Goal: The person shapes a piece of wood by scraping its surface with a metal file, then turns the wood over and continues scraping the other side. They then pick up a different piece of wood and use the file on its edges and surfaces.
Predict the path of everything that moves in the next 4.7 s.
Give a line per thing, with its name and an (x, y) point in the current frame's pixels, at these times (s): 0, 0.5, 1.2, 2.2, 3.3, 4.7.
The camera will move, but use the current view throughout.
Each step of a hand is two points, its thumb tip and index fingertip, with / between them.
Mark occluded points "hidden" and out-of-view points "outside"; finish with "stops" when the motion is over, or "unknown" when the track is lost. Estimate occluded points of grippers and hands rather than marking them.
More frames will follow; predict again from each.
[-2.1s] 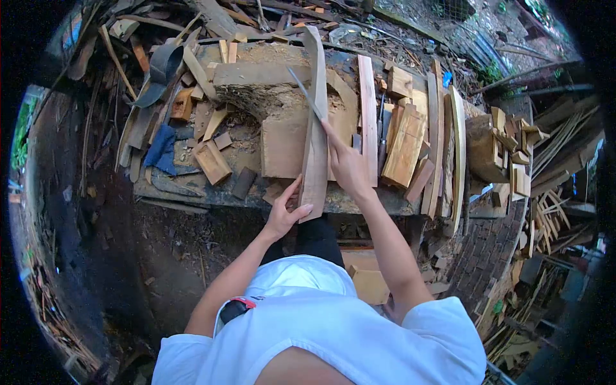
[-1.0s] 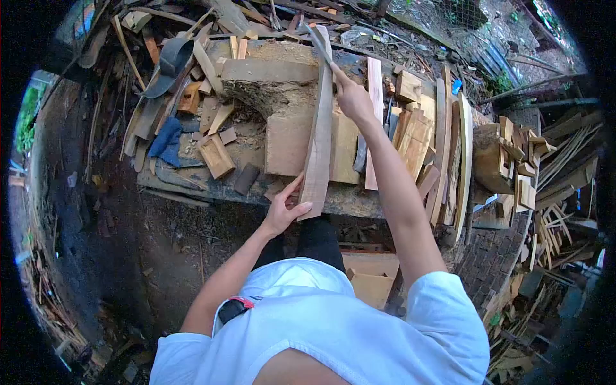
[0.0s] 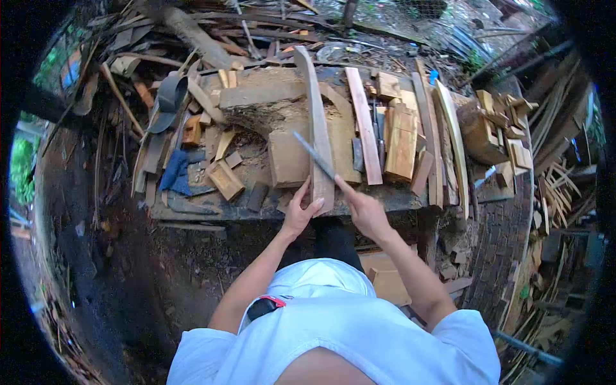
long curved wooden piece: (319, 127) (327, 129) (325, 133) (325, 129) (320, 138) (321, 105)
metal file: (315, 156) (317, 178) (334, 171) (343, 167) (300, 181) (317, 144)
left hand: (321, 201)/(309, 177) (313, 189)/(316, 166) (330, 154)/(299, 129) (333, 150)/(314, 118) (280, 191)/(290, 165) (300, 179)/(297, 175)
right hand: (350, 201)/(341, 177) (342, 225)/(343, 201) (326, 192)/(330, 189) (323, 200)/(322, 198) (330, 225)/(324, 204) (313, 174)/(327, 157)

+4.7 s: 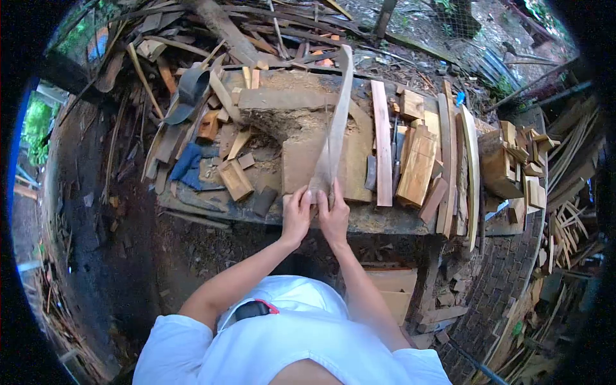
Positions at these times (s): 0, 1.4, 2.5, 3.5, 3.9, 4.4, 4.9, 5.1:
long curved wooden piece: (339, 120) (342, 128) (361, 155) (312, 145) (298, 132) (295, 118) (300, 130) (300, 133)
metal file: (329, 162) (331, 140) (369, 197) (378, 189) (366, 163) (332, 148) (326, 159) (322, 159)
left hand: (307, 193)/(306, 188) (320, 219)/(304, 175) (338, 207)/(335, 197) (324, 150)/(333, 150) (313, 136)/(284, 125) (299, 121)/(282, 107) (318, 191)/(302, 174) (320, 198)/(307, 185)
right hand: (321, 192)/(338, 176) (339, 195)/(343, 171) (351, 220)/(365, 215) (356, 240)/(383, 226) (345, 210)/(372, 194) (324, 201)/(346, 179) (340, 203)/(346, 187) (348, 197)/(348, 177)

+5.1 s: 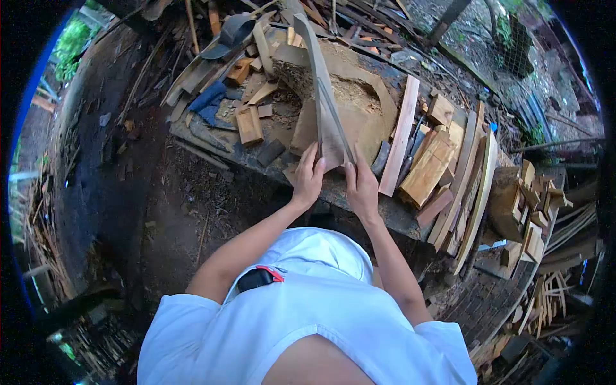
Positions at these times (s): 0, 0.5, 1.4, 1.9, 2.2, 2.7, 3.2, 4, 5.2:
metal file: (336, 120) (313, 105) (310, 89) (309, 82) (313, 93) (311, 74) (310, 61) (307, 49) (305, 41)
left hand: (323, 159)/(314, 143) (326, 163)/(318, 146) (326, 146)/(315, 129) (324, 147)/(315, 129) (324, 146)/(315, 128) (324, 146)/(315, 127) (325, 146)/(315, 127) (324, 127)/(314, 108) (323, 125)/(314, 107)
right hand: (350, 164)/(356, 146) (346, 152)/(337, 130) (342, 137)/(334, 118) (342, 128)/(332, 104) (346, 135)/(337, 119) (341, 111)/(332, 94) (340, 97)/(330, 81) (337, 84)/(326, 69) (333, 73)/(325, 59)

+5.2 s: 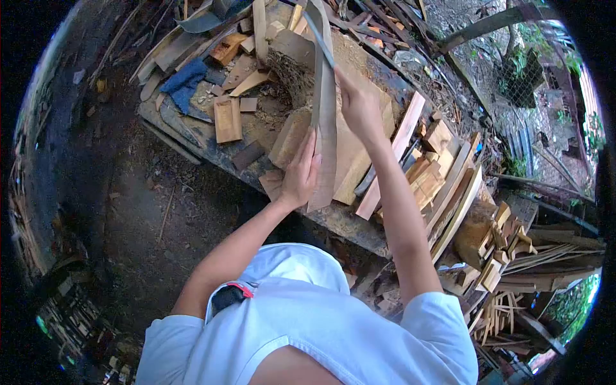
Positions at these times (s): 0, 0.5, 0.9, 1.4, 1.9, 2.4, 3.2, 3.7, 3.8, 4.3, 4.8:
long curved wooden piece: (324, 101) (320, 100) (317, 99) (291, 96) (338, 163) (318, 174) (316, 167) (316, 167) (316, 167) (315, 173) (318, 173)
metal file: (320, 40) (342, 50) (358, 81) (379, 131) (398, 189) (317, 187) (313, 181) (328, 127) (336, 107) (345, 112) (351, 94)
right hand: (344, 91)/(338, 69) (354, 80)/(351, 62) (351, 176)/(364, 160) (369, 208)/(383, 199) (367, 243)/(382, 234) (290, 245)/(307, 237) (311, 232)/(328, 216) (326, 187)/(336, 166) (335, 164)/(345, 144) (337, 171)/(348, 152) (347, 148)/(354, 130)

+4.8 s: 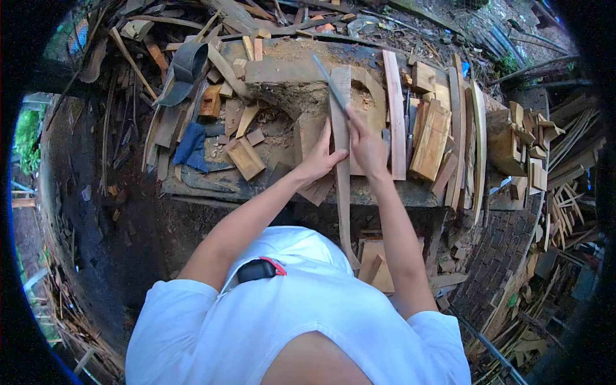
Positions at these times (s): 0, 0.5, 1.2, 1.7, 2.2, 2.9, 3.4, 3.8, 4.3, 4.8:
metal file: (330, 84) (331, 84) (333, 62) (333, 57) (336, 50) (339, 51) (338, 48) (339, 46) (337, 59) (341, 52)
right hand: (352, 127)/(349, 110) (354, 129)/(348, 108) (354, 111)/(349, 94) (354, 103)/(350, 82) (354, 98)/(350, 77) (352, 96)/(349, 76) (352, 89)/(351, 71) (352, 89)/(349, 71) (348, 101)/(346, 86) (351, 92)/(349, 75)

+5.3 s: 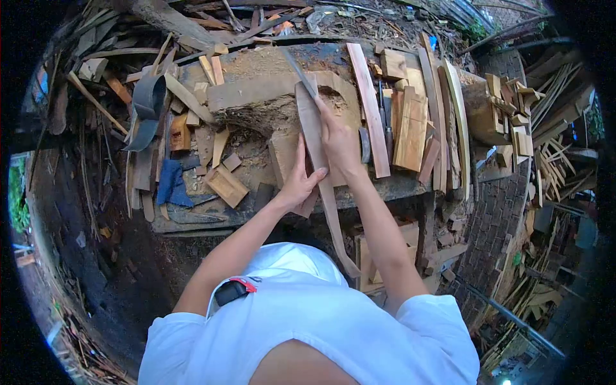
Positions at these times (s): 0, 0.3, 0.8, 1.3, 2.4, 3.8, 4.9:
metal file: (300, 74) (298, 92) (299, 99) (292, 105) (295, 60) (293, 70) (290, 76)
right hand: (325, 118)/(320, 97) (328, 139)/(322, 117) (329, 145)/(320, 121) (324, 150)/(317, 128) (318, 99)/(311, 79) (324, 115)/(316, 96) (319, 121)/(310, 98)

